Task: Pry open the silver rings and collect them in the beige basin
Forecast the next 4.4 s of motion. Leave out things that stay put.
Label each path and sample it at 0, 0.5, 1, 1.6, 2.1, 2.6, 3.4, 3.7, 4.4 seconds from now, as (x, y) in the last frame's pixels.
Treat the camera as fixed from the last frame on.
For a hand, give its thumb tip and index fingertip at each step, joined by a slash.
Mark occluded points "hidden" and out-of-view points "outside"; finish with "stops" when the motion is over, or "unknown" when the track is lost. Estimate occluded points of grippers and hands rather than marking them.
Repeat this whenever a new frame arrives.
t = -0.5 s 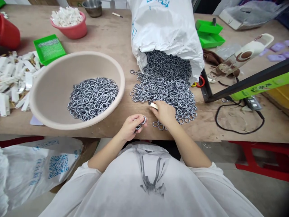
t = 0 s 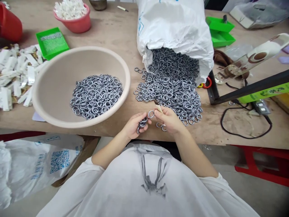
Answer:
small white-handled blade: (159, 108) (158, 116) (156, 120) (159, 107) (158, 108) (161, 113) (156, 118) (155, 120) (170, 110)
bunch of silver rings: (142, 124) (147, 128) (146, 127) (141, 128) (141, 121) (145, 118) (146, 126) (146, 126) (101, 93)
single silver ring: (151, 114) (152, 116) (152, 114) (147, 120) hidden hidden hidden hidden hidden
left hand: (148, 113)/(148, 117) (157, 115)/(153, 120) (154, 112)/(150, 120) (149, 119)/(148, 123) (151, 113)/(147, 114) (157, 115)/(154, 118) (151, 112)/(149, 120) (151, 111)/(148, 119) (114, 92)/(112, 93)
right hand: (153, 110)/(151, 115) (151, 119)/(152, 113) (152, 122)/(156, 124) (157, 109)/(161, 108) (155, 111)/(154, 117) (155, 114)/(154, 116) (154, 119)/(155, 122) (152, 121)/(155, 125) (167, 111)/(166, 117)

